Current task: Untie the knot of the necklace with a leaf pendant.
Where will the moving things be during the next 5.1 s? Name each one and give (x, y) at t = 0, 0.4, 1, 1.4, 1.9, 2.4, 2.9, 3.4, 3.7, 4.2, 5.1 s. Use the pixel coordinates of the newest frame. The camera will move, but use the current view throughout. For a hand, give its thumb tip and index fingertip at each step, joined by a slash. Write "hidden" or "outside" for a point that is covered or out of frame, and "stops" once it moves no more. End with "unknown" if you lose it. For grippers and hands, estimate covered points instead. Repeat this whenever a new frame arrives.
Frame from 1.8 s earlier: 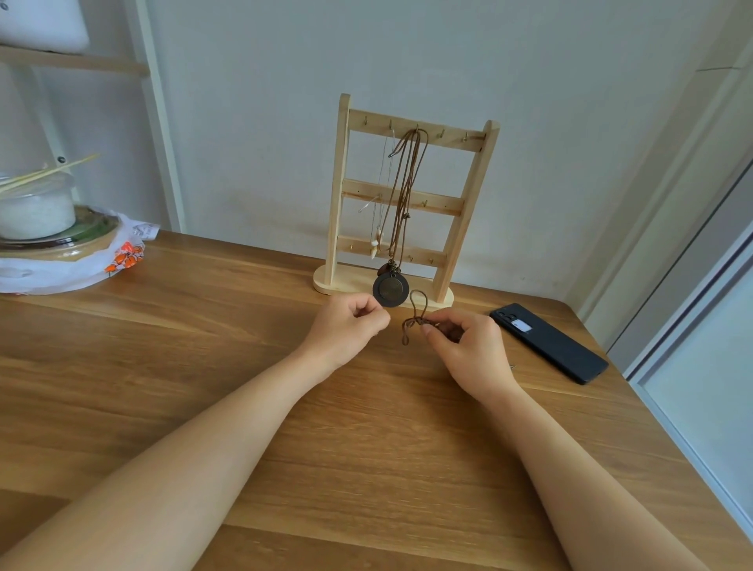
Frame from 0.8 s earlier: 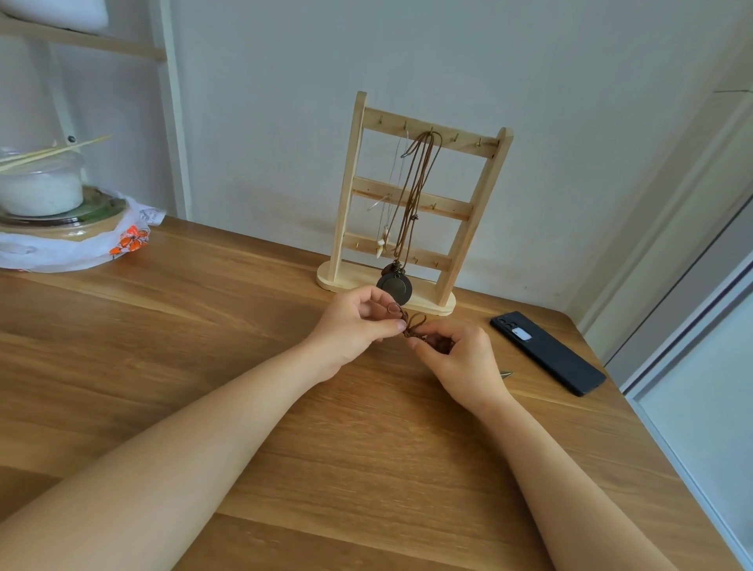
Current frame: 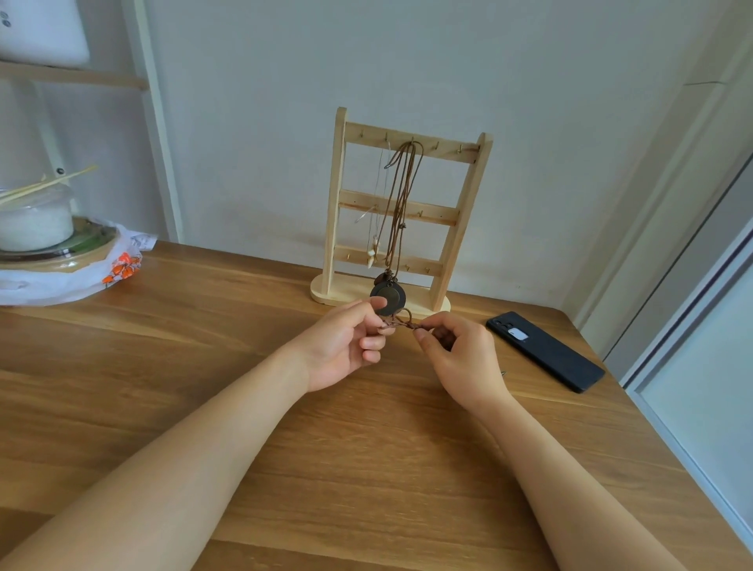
brown cord necklace with leaf pendant: (421, 328) (412, 333) (454, 352) (405, 354) (402, 334) (396, 336) (396, 333) (393, 344) stops
left hand: (382, 321)/(389, 300) (375, 306)/(377, 290) (363, 288)/(375, 278) (424, 310)/(436, 319) (404, 328)/(415, 326) (394, 324)/(405, 328) (399, 317)/(403, 333) (405, 322)/(409, 325) (415, 348)/(419, 334) (409, 331)/(413, 333) (403, 347)/(415, 330)
right hand: (419, 328)/(417, 325) (406, 337)/(401, 321) (444, 296)/(438, 295) (436, 306)/(430, 303) (427, 328)/(430, 327) (433, 329)/(435, 325) (421, 336)/(417, 321) (411, 342)/(409, 344) (431, 322)/(431, 333) (422, 344)/(422, 326) (408, 355)/(409, 354)

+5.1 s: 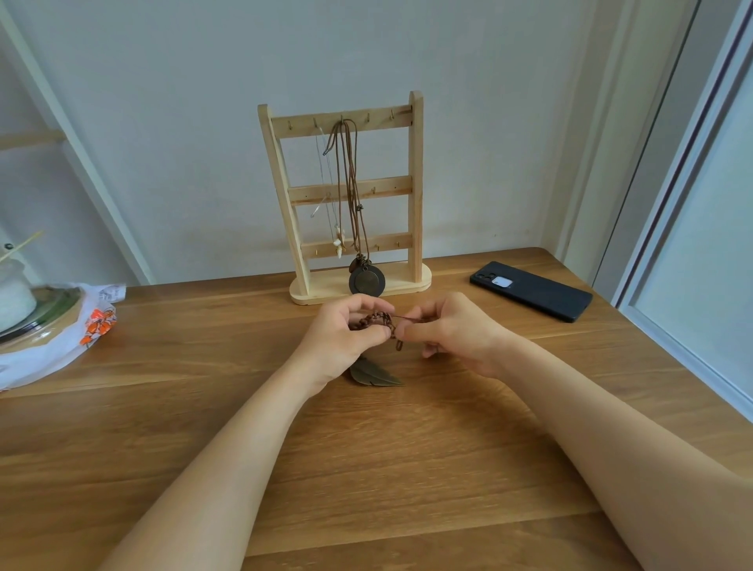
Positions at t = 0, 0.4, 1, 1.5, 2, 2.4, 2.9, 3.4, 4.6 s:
left hand: (389, 328)/(396, 309) (383, 335)/(390, 336) (386, 317)/(388, 318) (379, 307)/(379, 324) (380, 307)/(377, 337) (383, 321)/(383, 345) (380, 323)/(387, 331) (374, 312)/(383, 326) (380, 311)/(381, 340)
right hand: (396, 334)/(396, 333) (400, 301)/(389, 315) (415, 297)/(417, 300) (420, 311)/(404, 310) (400, 315)/(392, 306) (396, 326)/(391, 317) (410, 327)/(410, 329) (397, 323)/(390, 313) (406, 302)/(400, 285)

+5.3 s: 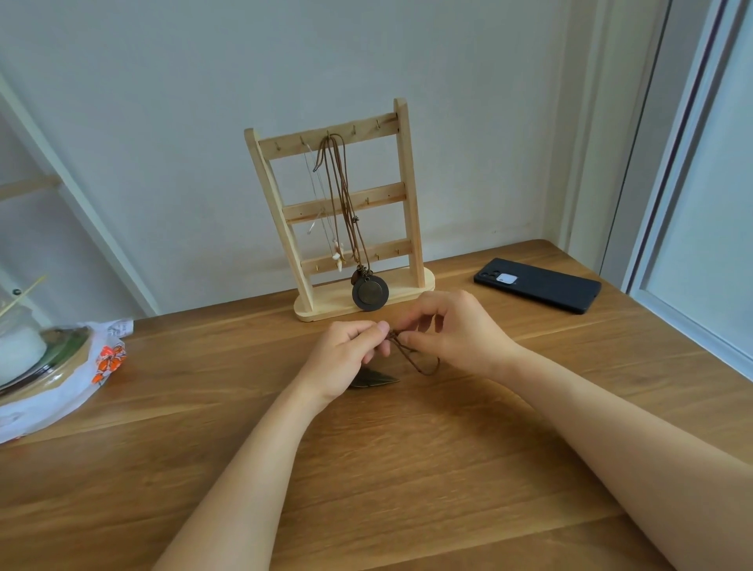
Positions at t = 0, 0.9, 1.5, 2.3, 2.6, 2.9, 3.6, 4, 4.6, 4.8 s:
left hand: (383, 320)/(386, 358) (380, 318)/(377, 359) (382, 321)/(385, 360) (387, 324)/(394, 344) (383, 322)/(385, 348) (385, 323)/(390, 347) (381, 322)/(393, 349) (389, 324)/(398, 345) (389, 327)/(394, 324) (391, 331)/(396, 328)
right hand: (403, 331)/(395, 325) (419, 295)/(417, 297) (442, 289)/(440, 261) (403, 330)/(393, 321) (415, 310)/(410, 306) (417, 308)/(413, 305) (466, 275)/(461, 268) (406, 323)/(404, 322) (406, 327)/(403, 322) (407, 330)/(401, 324)

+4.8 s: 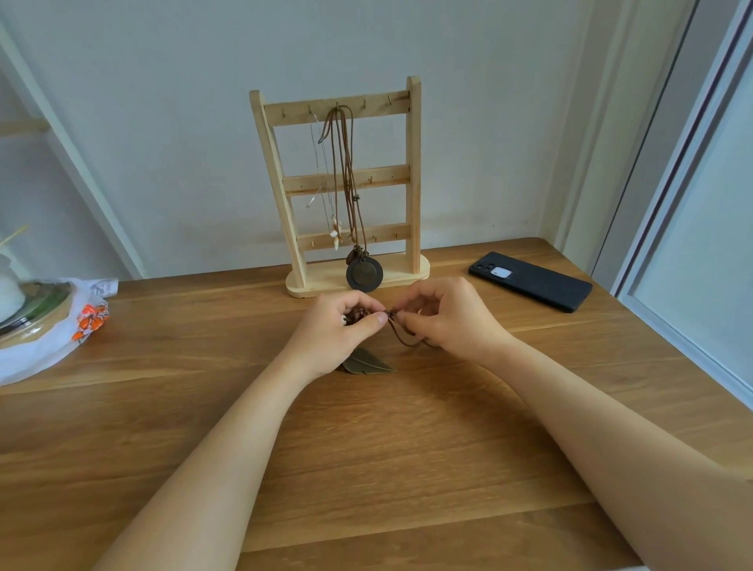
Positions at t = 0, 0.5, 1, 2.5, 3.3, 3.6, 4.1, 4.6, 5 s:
brown cord necklace with leaf pendant: (382, 319) (389, 327) (386, 330) (373, 300) (382, 309) (386, 320) (386, 319) (385, 319) (389, 325)
left hand: (384, 315)/(389, 312) (383, 319)/(390, 326) (381, 322)/(389, 334) (366, 295)/(376, 304) (379, 307)/(384, 308) (386, 318)/(391, 317) stops
right hand: (399, 315)/(394, 308) (406, 318)/(406, 314) (411, 322)/(411, 323) (436, 257)/(421, 275) (438, 303)/(415, 276) (399, 314)/(393, 310) (415, 298)/(409, 295) (410, 300)/(409, 290) (406, 321)/(395, 292)

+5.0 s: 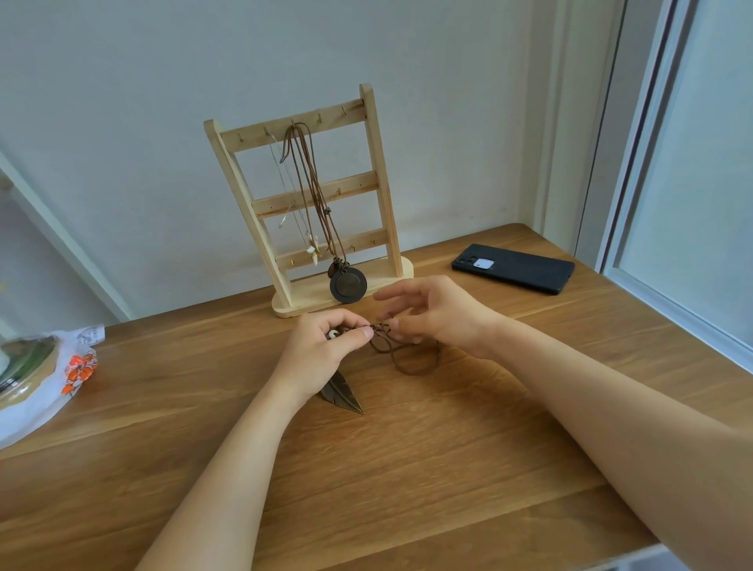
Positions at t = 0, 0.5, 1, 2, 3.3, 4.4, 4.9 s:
left hand: (370, 328)/(375, 329) (367, 329)/(371, 330) (364, 326)/(365, 315) (365, 327)/(371, 332) (368, 331)/(373, 324) (366, 335)/(374, 344) (375, 343)/(379, 352)
right hand: (392, 326)/(378, 299) (445, 256)/(429, 232) (439, 265)/(433, 259) (391, 315)/(386, 311) (389, 306)/(376, 294) (390, 313)/(385, 315) (388, 321)/(386, 320)

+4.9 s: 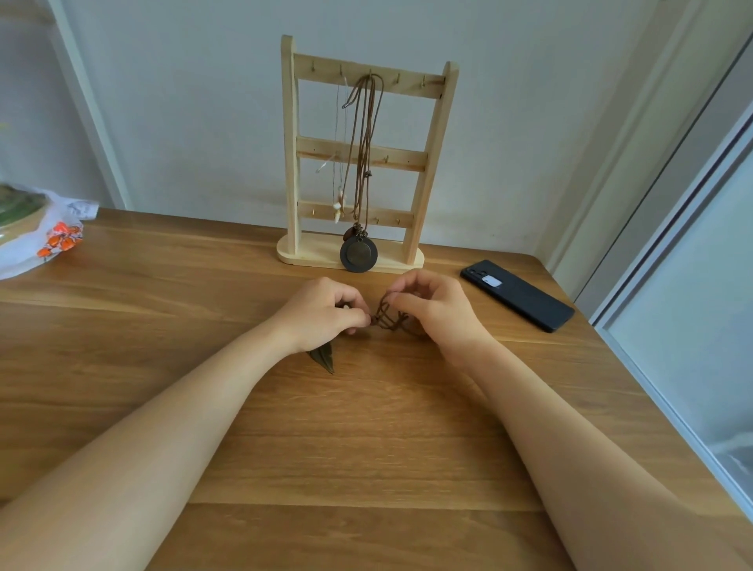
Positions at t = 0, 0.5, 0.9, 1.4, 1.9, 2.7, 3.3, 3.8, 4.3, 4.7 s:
brown cord necklace with leaf pendant: (374, 319) (381, 313) (375, 310) (372, 310) (370, 314) (373, 311) (371, 308) (371, 307) stops
left hand: (371, 316)/(372, 325) (373, 321)/(377, 321) (371, 312)/(375, 307) (367, 309)/(371, 314) (367, 313)/(369, 318) (370, 311)/(373, 317) (366, 304)/(372, 313) (364, 303)/(372, 311) (370, 307)/(372, 311) (370, 308)/(372, 304)
right hand: (391, 299)/(389, 297) (486, 259)/(482, 258) (435, 276)/(429, 259) (405, 288)/(403, 287) (404, 287)/(402, 285) (386, 306)/(375, 294) (382, 305)/(373, 294) (386, 299)/(382, 297) (506, 266)/(504, 255) (502, 273)/(498, 249)

